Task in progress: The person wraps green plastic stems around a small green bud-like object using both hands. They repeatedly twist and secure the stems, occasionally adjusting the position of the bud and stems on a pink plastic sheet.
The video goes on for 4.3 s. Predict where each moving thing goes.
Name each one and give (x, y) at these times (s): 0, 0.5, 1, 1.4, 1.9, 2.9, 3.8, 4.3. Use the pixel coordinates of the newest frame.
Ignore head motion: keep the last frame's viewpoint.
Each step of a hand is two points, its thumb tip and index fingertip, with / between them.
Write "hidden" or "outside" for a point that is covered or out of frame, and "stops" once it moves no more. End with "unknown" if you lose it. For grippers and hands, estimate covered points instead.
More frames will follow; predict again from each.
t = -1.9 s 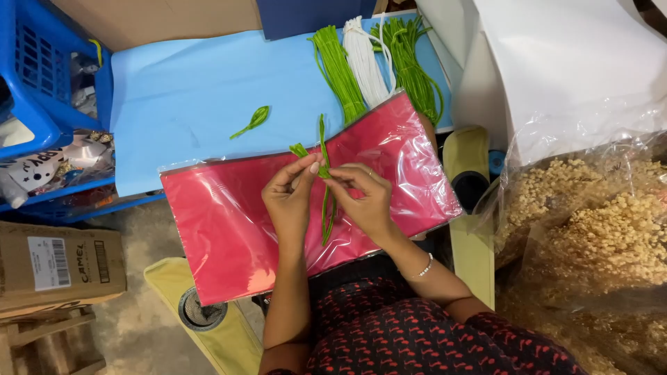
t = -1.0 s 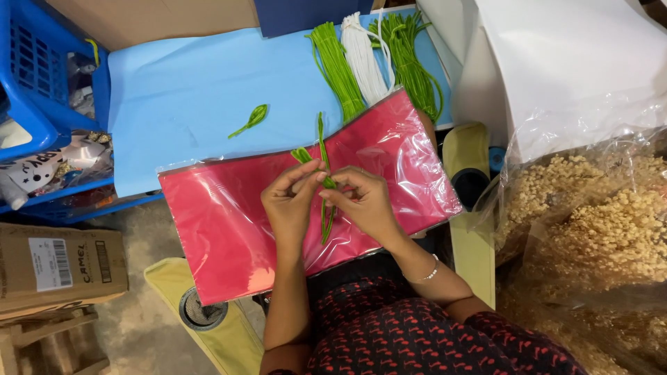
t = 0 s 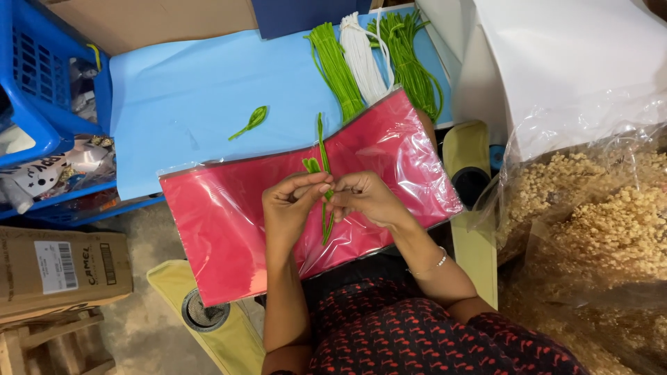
folded green pipe-cleaner bud: (316, 172) (317, 168) (320, 169) (316, 159) (329, 158) (264, 167) (312, 177) (274, 176)
long green pipe-cleaner stem: (326, 167) (326, 167) (326, 167) (326, 167) (326, 167) (326, 177) (333, 174) (292, 202)
left hand: (329, 185)/(324, 173) (324, 182)/(325, 169) (325, 183)/(327, 171) (323, 162)/(323, 157) (312, 169)/(313, 157) (280, 175)/(281, 160) (317, 169)/(330, 177) (273, 172)/(282, 162)
right hand: (329, 199)/(332, 198) (325, 198)/(330, 194) (324, 198)/(330, 190) (330, 170)/(332, 156) (336, 150)/(333, 141) (335, 202)/(325, 209) (348, 190)/(338, 190) (346, 231)/(338, 231)

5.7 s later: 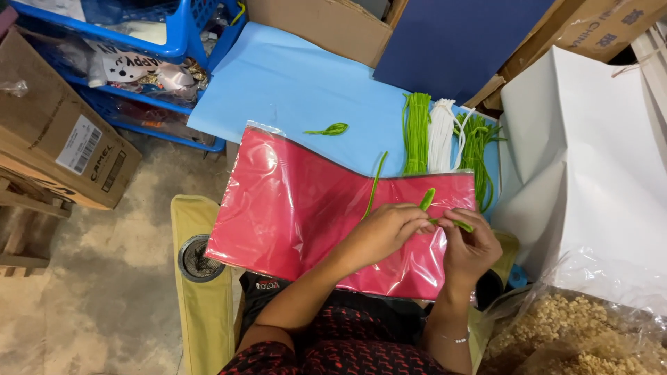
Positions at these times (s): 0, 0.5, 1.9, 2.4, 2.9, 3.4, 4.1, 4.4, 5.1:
folded green pipe-cleaner bud: (426, 201) (417, 195) (401, 189) (401, 188) (409, 192) (366, 175) (385, 178) (390, 182) (334, 157)
long green pipe-cleaner stem: (450, 222) (445, 209) (401, 216) (406, 213) (409, 217) (382, 214) (390, 237) (404, 231) (370, 203)
left hand: (425, 225)/(426, 235) (418, 215)/(422, 225) (410, 206)/(419, 212) (410, 205)/(418, 210) (417, 210)/(425, 215) (368, 172)/(378, 172) (397, 194)/(404, 191) (404, 200)/(410, 197) (341, 162)/(348, 159)
right hand: (436, 217)/(448, 212) (426, 209)/(443, 199) (422, 190)/(423, 185) (428, 188)/(431, 181) (429, 191)/(434, 189) (408, 219)/(393, 214) (399, 221)/(397, 216) (417, 217)/(409, 210) (406, 279)/(387, 275)

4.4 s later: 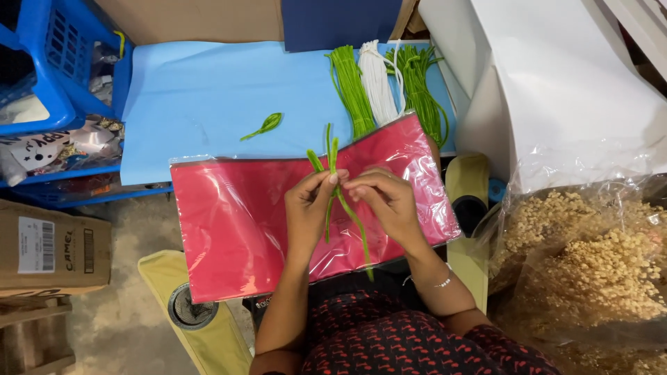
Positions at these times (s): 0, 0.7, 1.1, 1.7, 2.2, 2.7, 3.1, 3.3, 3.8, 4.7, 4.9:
folded green pipe-cleaner bud: (317, 165) (259, 159) (328, 167) (346, 177) (347, 176) (335, 165) (350, 163) (346, 164) (351, 169) (315, 161) (309, 160)
long green pipe-cleaner stem: (347, 208) (305, 195) (356, 232) (366, 241) (366, 240) (360, 168) (365, 173) (361, 177) (373, 215) (345, 182) (341, 181)
left hand: (338, 176)/(344, 170) (268, 161)/(275, 154) (345, 181)/(353, 177) (362, 196)/(372, 193) (362, 196)/(371, 195) (363, 178)/(356, 154) (368, 186)/(372, 170) (362, 187)/(370, 183) (369, 195)/(375, 197) (338, 173)/(347, 169) (332, 172)/(340, 168)
right hand: (356, 188)/(345, 185) (364, 256)/(348, 258) (366, 191)/(366, 177) (369, 175)/(370, 156) (369, 177)/(374, 161) (367, 169)/(372, 161) (363, 178)/(369, 169) (359, 182)/(365, 171) (362, 182)/(355, 172) (348, 189)/(350, 178) (350, 190)/(348, 180)

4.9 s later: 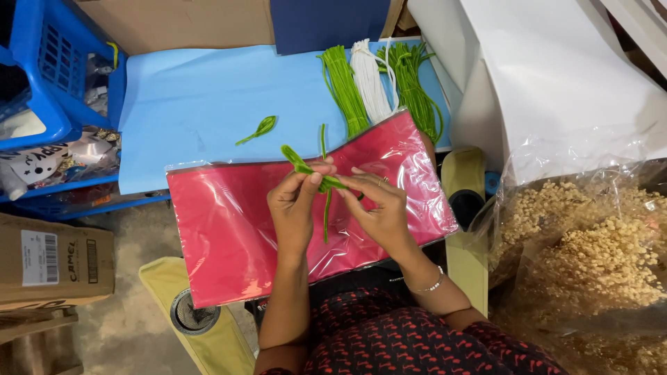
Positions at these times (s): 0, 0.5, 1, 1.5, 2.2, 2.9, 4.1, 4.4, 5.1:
folded green pipe-cleaner bud: (298, 162) (285, 163) (282, 164) (278, 164) (279, 161) (279, 158) (316, 162) stops
long green pipe-cleaner stem: (331, 182) (326, 180) (324, 182) (320, 184) (319, 184) (322, 186) (341, 213) (340, 203) (339, 181)
left hand: (321, 173)/(330, 169) (308, 172)/(316, 167) (302, 172)/(311, 167) (298, 173)/(307, 168) (297, 169)/(304, 163) (293, 164)/(303, 160) (325, 170)/(333, 166) (333, 172)/(339, 166) (338, 180)/(345, 180)
right hand: (341, 191)/(338, 181) (341, 192)/(340, 181) (340, 194)/(337, 184) (340, 199)/(335, 189) (342, 201)/(335, 194) (343, 206)/(335, 189) (347, 211)/(336, 206) (343, 200)/(337, 198) (334, 194)/(339, 192)

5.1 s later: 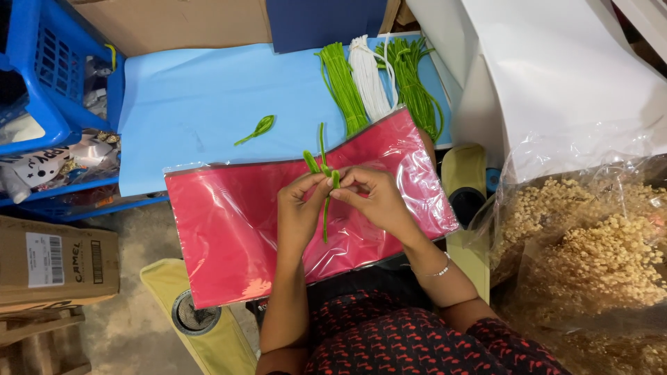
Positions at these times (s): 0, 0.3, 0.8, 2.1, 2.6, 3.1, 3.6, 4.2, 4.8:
left hand: (334, 180)/(341, 180) (333, 184)/(344, 185) (338, 175)/(350, 187) (346, 180)/(351, 178) (337, 175)/(344, 191) (336, 175)/(344, 183) (337, 182)/(341, 180) (331, 172)/(344, 168) (341, 176)/(348, 165)

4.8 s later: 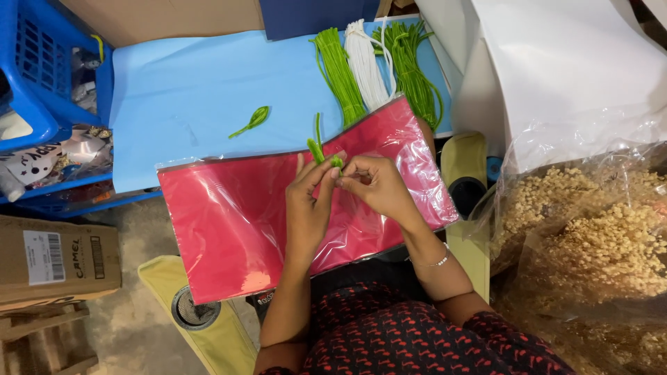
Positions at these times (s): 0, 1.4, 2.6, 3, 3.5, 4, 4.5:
folded green pipe-cleaner bud: (317, 153) (309, 150) (308, 150) (300, 147) (312, 157) (315, 161) (329, 159)
long green pipe-cleaner stem: (337, 162) (331, 173) (332, 167) (329, 167) (353, 160) (358, 167) (352, 172)
left hand: (336, 170)/(343, 158) (330, 159)/(336, 156) (332, 162)/(338, 155) (310, 156)/(316, 144) (333, 165)/(335, 151) (337, 168)/(341, 156) (334, 163)/(337, 149)
right hand: (335, 182)/(339, 181) (334, 188)/(333, 177) (333, 181)/(328, 175) (331, 184)/(343, 154) (368, 162)/(365, 149) (370, 166)/(370, 154) (346, 181)/(358, 168)

